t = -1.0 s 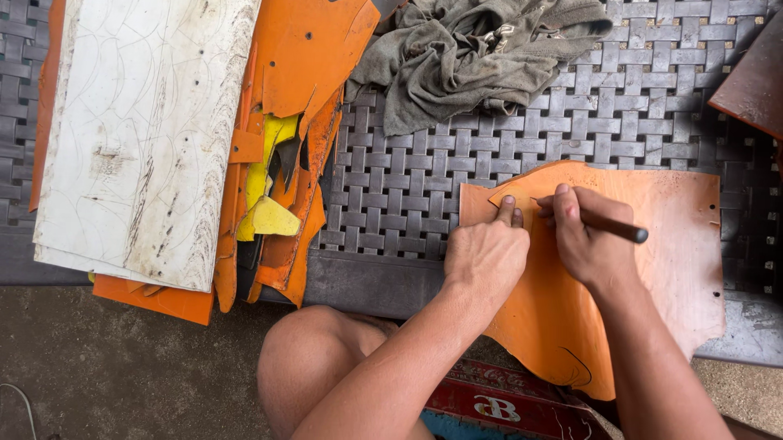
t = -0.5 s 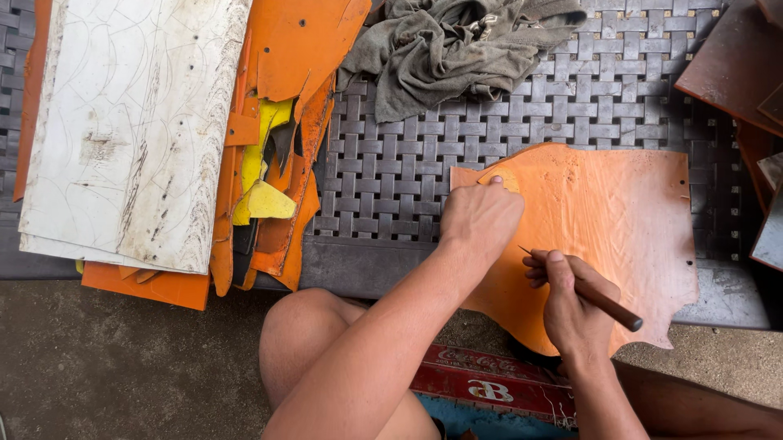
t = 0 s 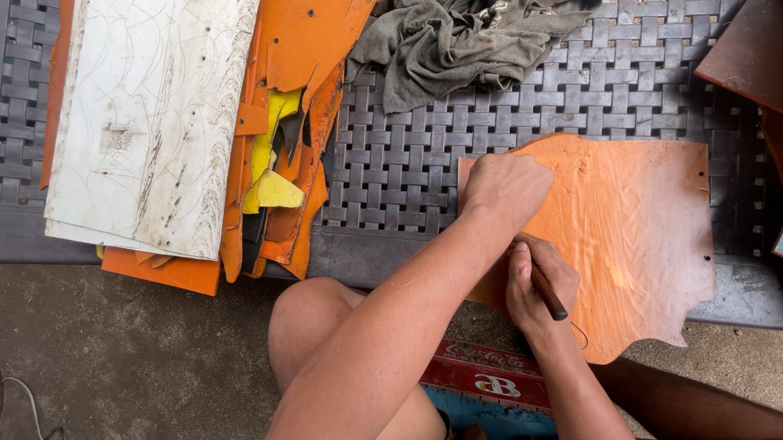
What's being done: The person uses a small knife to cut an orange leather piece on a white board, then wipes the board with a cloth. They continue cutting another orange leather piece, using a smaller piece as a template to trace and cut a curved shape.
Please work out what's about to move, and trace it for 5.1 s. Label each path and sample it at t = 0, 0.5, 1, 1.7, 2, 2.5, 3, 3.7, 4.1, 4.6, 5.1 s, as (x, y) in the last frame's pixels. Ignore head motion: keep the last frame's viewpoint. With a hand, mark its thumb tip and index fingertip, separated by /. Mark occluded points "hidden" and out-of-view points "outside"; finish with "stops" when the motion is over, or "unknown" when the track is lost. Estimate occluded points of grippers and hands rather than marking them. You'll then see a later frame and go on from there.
wooden-handled awl: (541, 284) (674, 258) (510, 146) (474, 164) (497, 120) (532, 105) (725, 238) (660, 271) (579, 238) (576, 228) (576, 224)
small curved orange template piece: (507, 186) (509, 201) (512, 216) (509, 213) (512, 203) (510, 195) (493, 222) (507, 236) (518, 203) (517, 194) (516, 191)
left hand: (518, 187)/(515, 198) (525, 203)/(525, 208) (531, 226)/(529, 227) (534, 234)/(532, 232) (533, 240)/(527, 227) (526, 236)/(523, 221) (504, 261)/(496, 266) (485, 247)/(494, 215) (542, 224)/(532, 184) (534, 211)/(530, 168) (534, 210)/(529, 167)
right hand: (522, 242)/(516, 232) (640, 203)/(608, 199) (473, 166)/(492, 190) (453, 178)/(493, 184) (462, 141)/(471, 152) (502, 117)/(513, 141) (672, 203)/(657, 209) (624, 252)/(623, 233) (545, 238)/(554, 206) (545, 216)/(552, 195) (543, 213)/(549, 191)

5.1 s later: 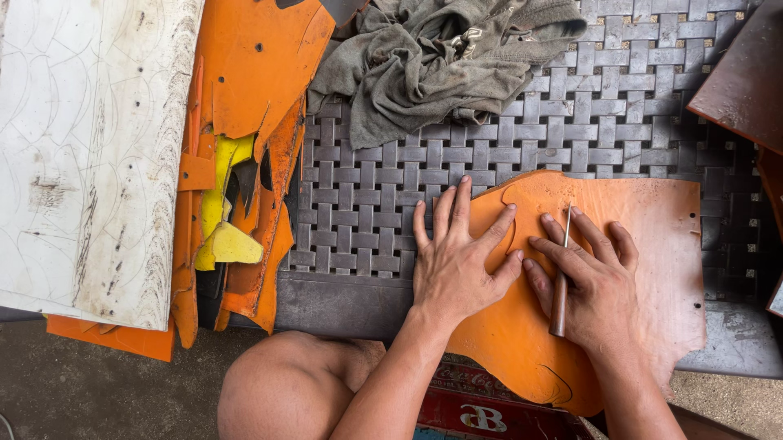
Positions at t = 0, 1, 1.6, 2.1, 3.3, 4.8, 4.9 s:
wooden-handled awl: (562, 279) (561, 278) (561, 277) (560, 275) (582, 273) (648, 328) (646, 317)
left hand: (519, 258)/(513, 211) (519, 259)/(512, 210) (497, 245)/(511, 208) (492, 244)/(510, 208) (518, 246)/(521, 214) (521, 241)/(514, 242) (524, 231)/(519, 241)
right hand: (528, 264)/(534, 241) (529, 263)/(534, 240) (529, 264)/(532, 240) (528, 262)/(533, 238) (559, 248)/(553, 231) (622, 280)/(582, 275) (618, 277)/(581, 273)

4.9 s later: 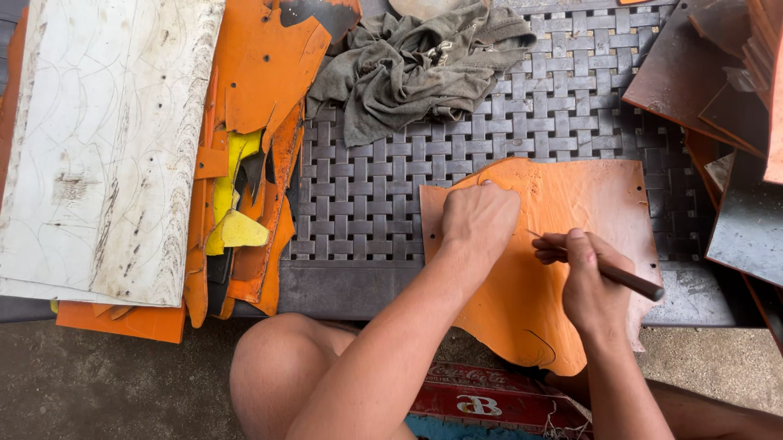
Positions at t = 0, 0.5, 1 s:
wooden-handled awl: (602, 266) (553, 269) (683, 236)
left hand: (496, 210)/(493, 220) (505, 202)/(506, 207) (510, 213)/(513, 219)
right hand: (574, 234)/(546, 238) (520, 236)/(512, 251) (634, 180)/(604, 202)

